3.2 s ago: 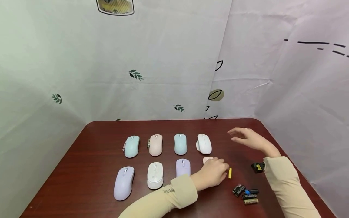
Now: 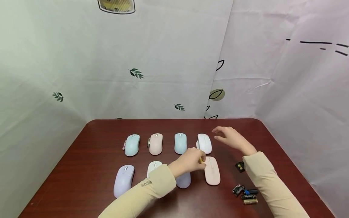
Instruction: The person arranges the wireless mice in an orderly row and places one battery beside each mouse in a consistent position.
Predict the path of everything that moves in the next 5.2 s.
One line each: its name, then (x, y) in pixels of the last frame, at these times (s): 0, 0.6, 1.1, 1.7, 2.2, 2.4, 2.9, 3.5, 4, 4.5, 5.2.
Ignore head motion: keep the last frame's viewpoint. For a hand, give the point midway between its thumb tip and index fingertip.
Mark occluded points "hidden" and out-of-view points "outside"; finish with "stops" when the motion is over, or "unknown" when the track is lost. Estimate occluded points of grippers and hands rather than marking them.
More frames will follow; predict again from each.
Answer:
yellow battery: (201, 160) (177, 152) (171, 147) hidden hidden hidden hidden hidden hidden hidden (174, 143)
left hand: (202, 166) (179, 156) (169, 151) (169, 147) (169, 142) (170, 142) (172, 141) (171, 141) (171, 140) (173, 141) (196, 156)
right hand: (213, 136) (191, 143) (179, 144) (175, 142) (175, 143) (175, 143) (175, 143) (175, 144) (174, 142) (188, 135) (210, 134)

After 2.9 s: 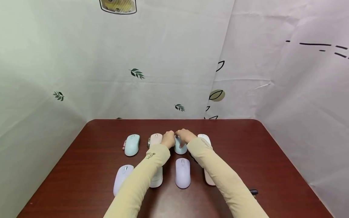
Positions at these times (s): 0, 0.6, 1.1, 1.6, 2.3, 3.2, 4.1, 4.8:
left hand: (172, 141) (171, 141) (171, 140) (174, 141) (196, 156) (229, 188) (236, 197) (239, 196)
right hand: (175, 143) (175, 144) (174, 142) (188, 135) (210, 134) (242, 143) (246, 146) (243, 146)

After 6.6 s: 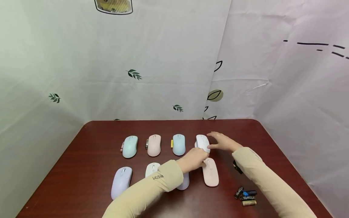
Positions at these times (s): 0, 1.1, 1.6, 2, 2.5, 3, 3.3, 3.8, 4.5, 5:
left hand: (204, 165) (195, 146) (194, 141) (196, 142) (195, 145) (195, 149) (197, 151) (210, 154) (240, 191) (251, 203)
right hand: (206, 142) (200, 146) (200, 146) (200, 145) (200, 146) (200, 145) (200, 144) (214, 136) (237, 142) (248, 148)

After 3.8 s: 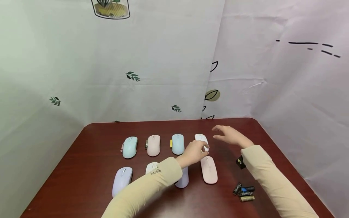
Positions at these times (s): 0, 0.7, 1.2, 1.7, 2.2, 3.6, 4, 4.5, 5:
gold battery: (248, 199) (248, 199) (248, 199) (251, 199) hidden hidden (242, 181) (216, 160) (187, 156)
blue and black battery: (248, 189) (248, 189) (248, 189) hidden hidden (238, 168) stops
left hand: (208, 153) (238, 187) (249, 200) (251, 205) (249, 199) (242, 189) (236, 185) (214, 165) (185, 159)
right hand: (212, 135) (234, 140) (245, 146) (248, 150) (247, 152) (238, 171) (237, 171) (236, 169) (234, 168)

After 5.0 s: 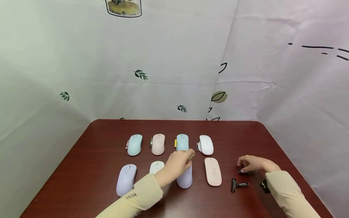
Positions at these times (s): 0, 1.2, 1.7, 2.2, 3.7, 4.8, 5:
gold battery: (192, 157) (134, 164) (124, 166) (117, 169) (118, 172) (116, 175) (116, 175)
left hand: (190, 160) (131, 167) (121, 167) (115, 171) (115, 175) stops
right hand: (239, 172) (192, 159) (164, 165) (130, 179) (121, 184) stops

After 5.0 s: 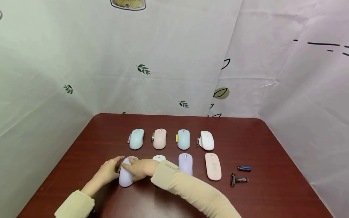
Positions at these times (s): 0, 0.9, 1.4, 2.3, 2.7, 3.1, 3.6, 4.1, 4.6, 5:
right hand: (122, 176) (140, 164) (160, 152) (192, 139) (212, 136) (219, 138) (227, 140) (232, 144) (227, 143) (222, 141)

